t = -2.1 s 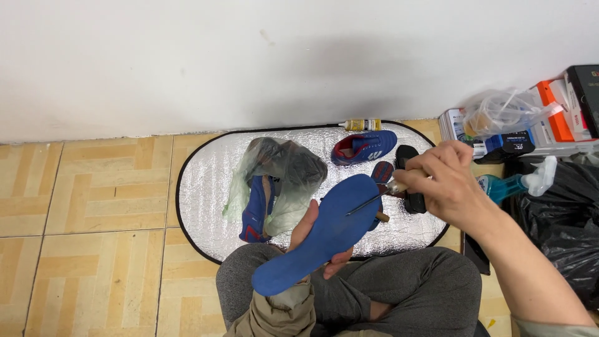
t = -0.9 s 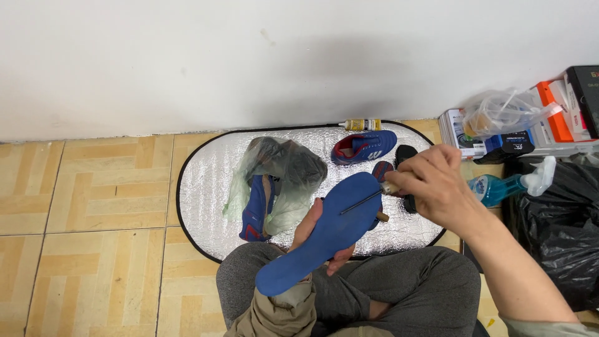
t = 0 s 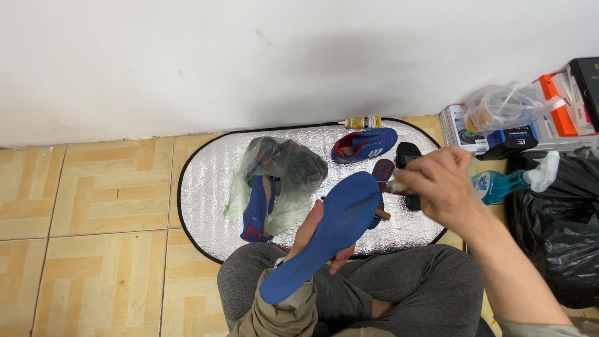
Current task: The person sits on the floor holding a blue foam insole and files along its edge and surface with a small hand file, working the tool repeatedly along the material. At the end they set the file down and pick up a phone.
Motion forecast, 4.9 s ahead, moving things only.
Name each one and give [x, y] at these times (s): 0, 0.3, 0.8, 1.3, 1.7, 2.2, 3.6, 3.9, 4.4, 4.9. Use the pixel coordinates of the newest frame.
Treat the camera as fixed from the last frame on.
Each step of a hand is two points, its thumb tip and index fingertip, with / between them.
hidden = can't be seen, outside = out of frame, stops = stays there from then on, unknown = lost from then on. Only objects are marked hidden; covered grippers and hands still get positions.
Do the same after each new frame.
blue foam insole: [328, 237] [326, 237] [326, 237] [326, 236] [331, 241] [334, 241] [335, 206] [329, 206] [323, 211] [317, 210]
small hand file with wooden handle: [386, 189] [378, 202] [380, 200] [380, 192] [395, 182] [387, 182] [354, 208] [332, 230] [326, 237] [321, 229]
left hand: [311, 195]/[353, 236] [318, 196]/[367, 196] [314, 202]/[356, 224] [313, 200]/[359, 224] [319, 204]/[363, 231] [321, 205]/[360, 236] [313, 200]/[343, 183] [309, 194]/[346, 188] [309, 191]/[329, 168] [305, 194]/[326, 171]
right hand: [403, 177]/[398, 177] [392, 191]/[385, 190] [404, 187]/[390, 182] [403, 182]/[391, 177] [415, 175]/[407, 168] [414, 170]/[396, 167] [362, 226]/[370, 207] [340, 242]/[341, 228] [334, 250]/[337, 236] [331, 243]/[333, 228]

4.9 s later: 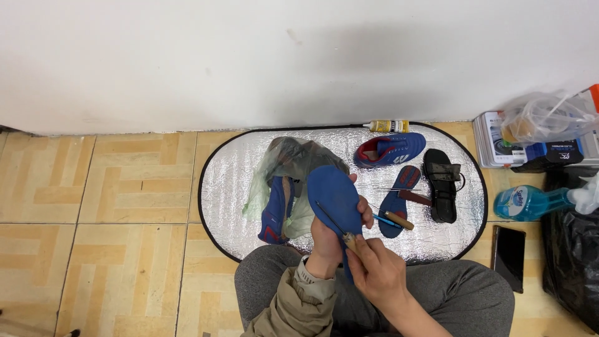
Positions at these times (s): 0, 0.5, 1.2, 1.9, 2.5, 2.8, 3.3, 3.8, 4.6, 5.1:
blue foam insole: [342, 216] [332, 216] [328, 219] [334, 223] [340, 222] [334, 219] [338, 219] [338, 211] [370, 221] [346, 219]
small hand file with wooden handle: [344, 236] [347, 245] [342, 232] [345, 221] [354, 223] [352, 227] [359, 224] [356, 233] [373, 239] [348, 221]
left hand: [330, 199]/[353, 176] [312, 193]/[342, 170] [290, 196]/[343, 173] [293, 198]/[336, 167] [301, 200]/[344, 172] [296, 200]/[337, 170] [297, 199]/[344, 172] [292, 196]/[333, 169] [370, 209]/[366, 189] [346, 195]/[339, 191]
right hand: [353, 251]/[357, 235] [354, 262]/[359, 247] [347, 249]/[353, 234] [351, 236]/[356, 222] [359, 237]/[366, 225] [357, 241]/[364, 229] [362, 239]/[369, 226] [356, 244]/[361, 232] [374, 258]/[379, 240] [515, 290]/[558, 296]

